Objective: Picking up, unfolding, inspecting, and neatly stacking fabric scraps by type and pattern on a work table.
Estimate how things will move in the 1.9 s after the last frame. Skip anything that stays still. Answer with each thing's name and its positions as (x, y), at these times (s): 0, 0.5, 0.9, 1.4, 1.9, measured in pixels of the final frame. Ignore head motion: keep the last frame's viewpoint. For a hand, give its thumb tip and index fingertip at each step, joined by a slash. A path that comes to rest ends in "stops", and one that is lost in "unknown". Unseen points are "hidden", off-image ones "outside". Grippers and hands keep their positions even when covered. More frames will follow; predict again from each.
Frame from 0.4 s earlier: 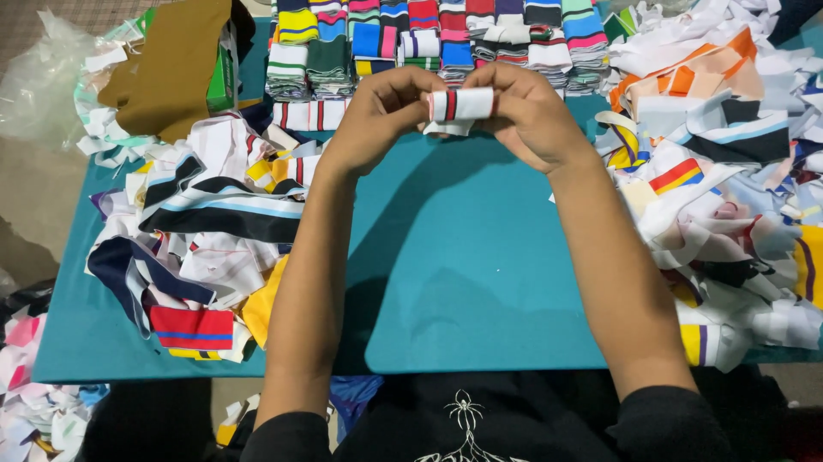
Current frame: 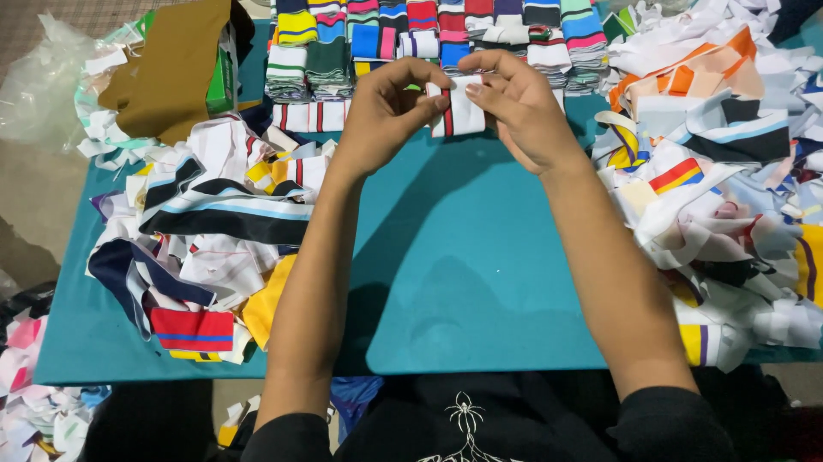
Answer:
white fabric scrap with red stripe: (457, 108) (568, 77) (579, 105) stops
left hand: (446, 97)/(448, 90) (436, 90)/(439, 61) (435, 88)/(437, 76) (435, 94)/(439, 82) (435, 95)/(439, 83)
right hand: (469, 89)/(461, 67) (579, 64)/(583, 68) (585, 92)/(586, 96) (591, 93)/(593, 92) (595, 115)/(608, 95)

